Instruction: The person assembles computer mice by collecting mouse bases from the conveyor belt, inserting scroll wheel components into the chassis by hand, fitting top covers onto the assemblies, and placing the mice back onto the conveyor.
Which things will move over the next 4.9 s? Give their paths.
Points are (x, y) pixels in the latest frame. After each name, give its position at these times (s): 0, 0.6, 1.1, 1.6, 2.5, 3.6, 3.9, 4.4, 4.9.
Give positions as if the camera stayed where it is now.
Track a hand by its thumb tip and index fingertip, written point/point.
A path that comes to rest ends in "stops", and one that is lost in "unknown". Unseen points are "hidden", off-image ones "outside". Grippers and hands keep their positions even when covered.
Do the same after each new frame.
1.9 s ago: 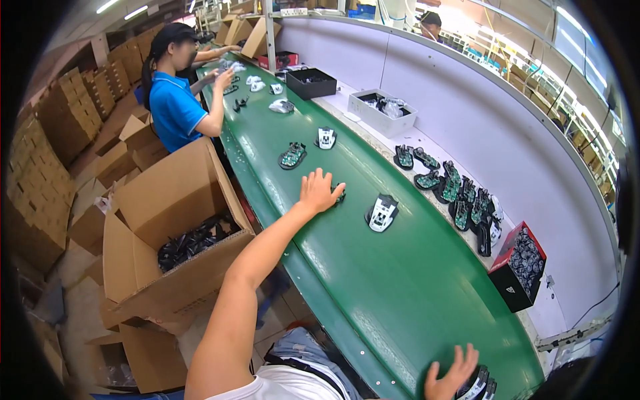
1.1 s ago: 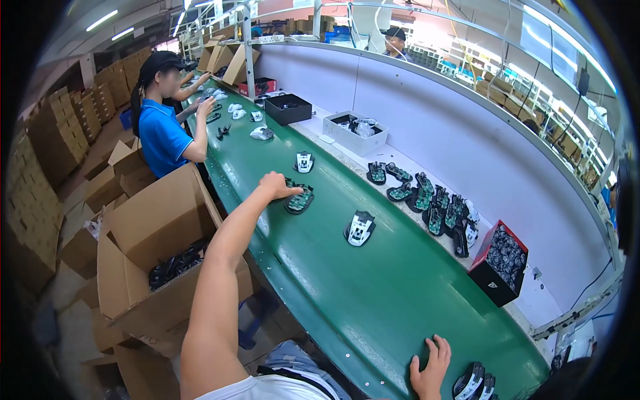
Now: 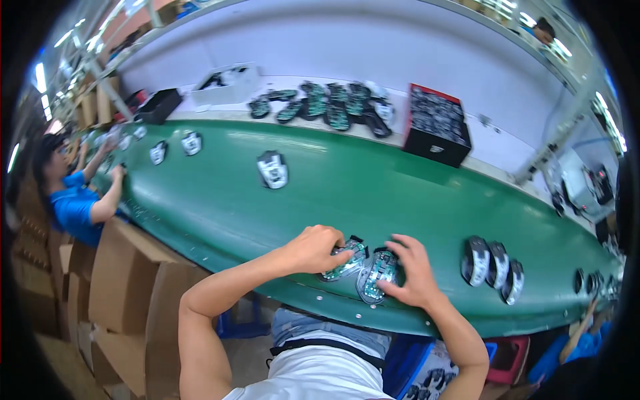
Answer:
mouse base with green circuit board: (345, 258) (361, 223) (367, 231) (378, 231) stops
mouse base with green circuit board: (378, 275) (399, 244) (393, 249) (404, 244) stops
left hand: (348, 259)/(338, 246) (363, 225)/(352, 210) (363, 229)/(350, 224) (370, 234)/(388, 232) (376, 267)/(390, 242) unknown
right hand: (380, 284)/(391, 245) (391, 250)/(402, 213) (386, 263)/(397, 220) (377, 270)/(383, 240) (413, 250)/(422, 233) (420, 241)/(423, 219) (424, 238)/(425, 221) (439, 142)/(438, 134) (416, 124)/(433, 115)

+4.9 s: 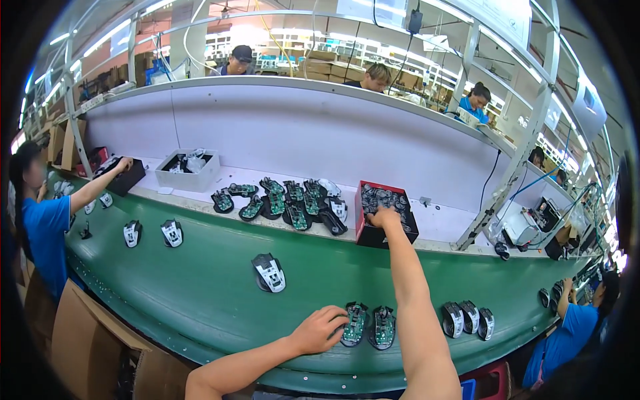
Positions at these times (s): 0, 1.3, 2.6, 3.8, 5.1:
handful of scroll wheels: hidden (397, 210) (326, 318) (317, 325) (310, 327)
round grey scroll wheel: hidden hidden (321, 334) (381, 312) (380, 313)
left hand: (342, 333)/(346, 323) (344, 333)/(348, 329) (317, 294)/(338, 304) (314, 305)/(332, 319) (308, 307)/(325, 322)
right hand: (365, 217)/(379, 206) (402, 190)/(397, 193) (328, 338)/(321, 327) (381, 317)/(383, 309) (388, 316)/(379, 308)

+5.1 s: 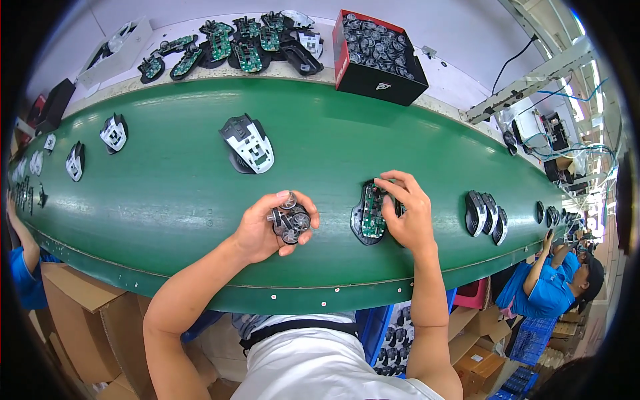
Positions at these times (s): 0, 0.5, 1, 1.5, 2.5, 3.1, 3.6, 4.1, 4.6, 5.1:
black and silver mouse top cover: (247, 144) (247, 144) (247, 144) (247, 144) (247, 144) (247, 144) (261, 140) (432, 215) (416, 211) (434, 220)
handful of scroll wheels: (289, 220) (287, 221) (284, 221) (281, 223) (272, 223) (274, 226) stops
left hand: (282, 189)/(309, 209) (280, 190)/(306, 210) (276, 191)/(303, 210) (275, 192)/(301, 213) (265, 191)/(293, 214) (269, 192)/(295, 215) (276, 200)/(297, 227) stops
right hand: (391, 196)/(381, 183) (382, 200)/(381, 175) (387, 198)/(380, 172) (387, 192)/(377, 166) (360, 136)/(367, 121) (380, 108)/(380, 101) (262, 159)/(255, 130) (433, 216)/(441, 194) (421, 213)/(429, 191) (438, 201)/(439, 180)

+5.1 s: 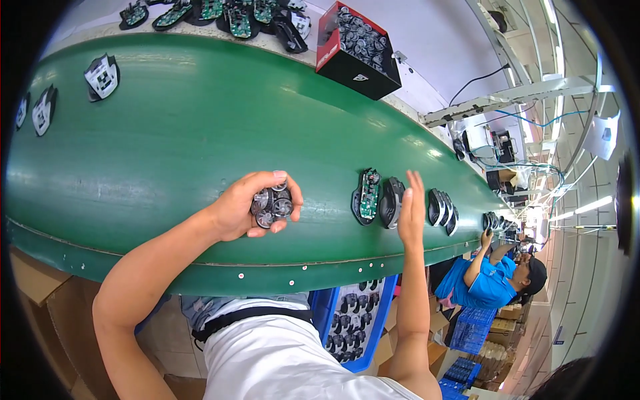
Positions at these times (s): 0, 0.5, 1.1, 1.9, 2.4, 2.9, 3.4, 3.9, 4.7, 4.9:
black and silver mouse top cover: (102, 77) (102, 77) (103, 80) (401, 181) (386, 191) (354, 187) (355, 195) (359, 188) (366, 189) (367, 189)
handful of scroll wheels: (271, 203) (272, 198) (269, 179) (256, 185) (266, 194) (266, 196) (265, 189) (265, 187) (255, 190) (259, 192)
left hand: (281, 172)/(296, 202) (280, 165)/(295, 194) (273, 140)/(284, 164) (264, 151)/(282, 177) (270, 160)/(287, 187) (272, 162)/(289, 191) (271, 152)/(289, 184) (268, 151)/(286, 181) (259, 153)/(276, 182) (260, 154)/(277, 183)
right hand: (406, 190)/(406, 173) (412, 166)/(407, 154) (104, 92)/(109, 58) (392, 183)/(394, 152) (380, 189)/(397, 173) (348, 197)/(358, 167) (369, 190)/(359, 170) (365, 182)/(364, 165) (353, 189)/(368, 172) (353, 189)/(368, 174)

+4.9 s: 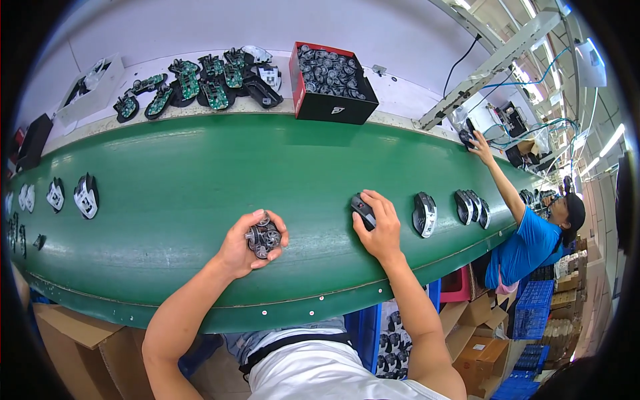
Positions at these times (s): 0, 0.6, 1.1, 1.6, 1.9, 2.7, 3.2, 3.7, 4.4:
black and silver mouse top cover: (364, 212) (365, 212) (353, 219) hidden hidden (312, 241) (322, 239) hidden hidden
handful of scroll wheels: (264, 238) (264, 240) (268, 238) (271, 229) (271, 230) (272, 233) stops
left hand: (257, 207)/(278, 228) (258, 209)/(278, 231) (264, 211)/(284, 230) (268, 197)/(291, 218) unknown
right hand: (357, 214)/(366, 196) (358, 213)/(368, 197) (346, 222)/(357, 202) (435, 289)/(446, 257) (485, 282)/(503, 248) (337, 237)/(332, 214) (346, 240)/(339, 211) unknown

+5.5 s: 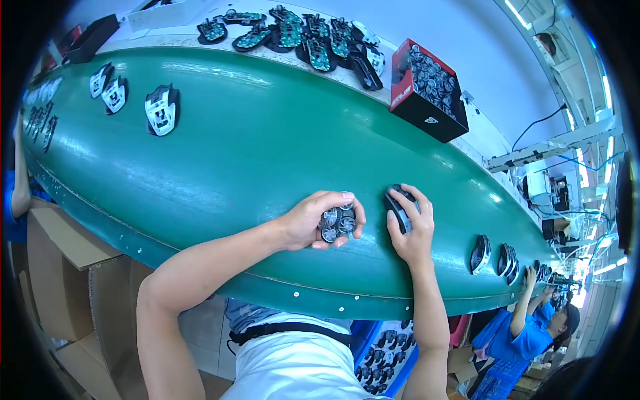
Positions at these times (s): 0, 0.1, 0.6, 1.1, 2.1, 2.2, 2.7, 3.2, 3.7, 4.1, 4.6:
black and silver mouse top cover: (400, 208) (402, 208) (402, 211) (464, 236) (485, 256) stops
handful of scroll wheels: (337, 222) (338, 222) (334, 225) (334, 223) (333, 214) (346, 218) (324, 205) (332, 204) (310, 201) (307, 203) (312, 207)
left hand: (350, 193)/(359, 221) (351, 193)/(361, 221) (347, 196)/(357, 223) (343, 194)/(350, 221) (335, 184)/(350, 191) (344, 183)/(356, 186) (330, 177)/(341, 196) (341, 197)/(341, 189) (319, 195)/(326, 175) (312, 197)/(319, 172) (297, 177)/(301, 151)
right hand: (392, 214)/(395, 194) (394, 214)/(397, 195) (395, 216)/(397, 196) (455, 233)/(469, 223) (327, 220)/(342, 178) (336, 231)/(362, 181) (507, 244)/(514, 240) (393, 215)/(389, 194) (328, 174)/(294, 179) (324, 174)/(296, 177) (319, 179)/(297, 189)

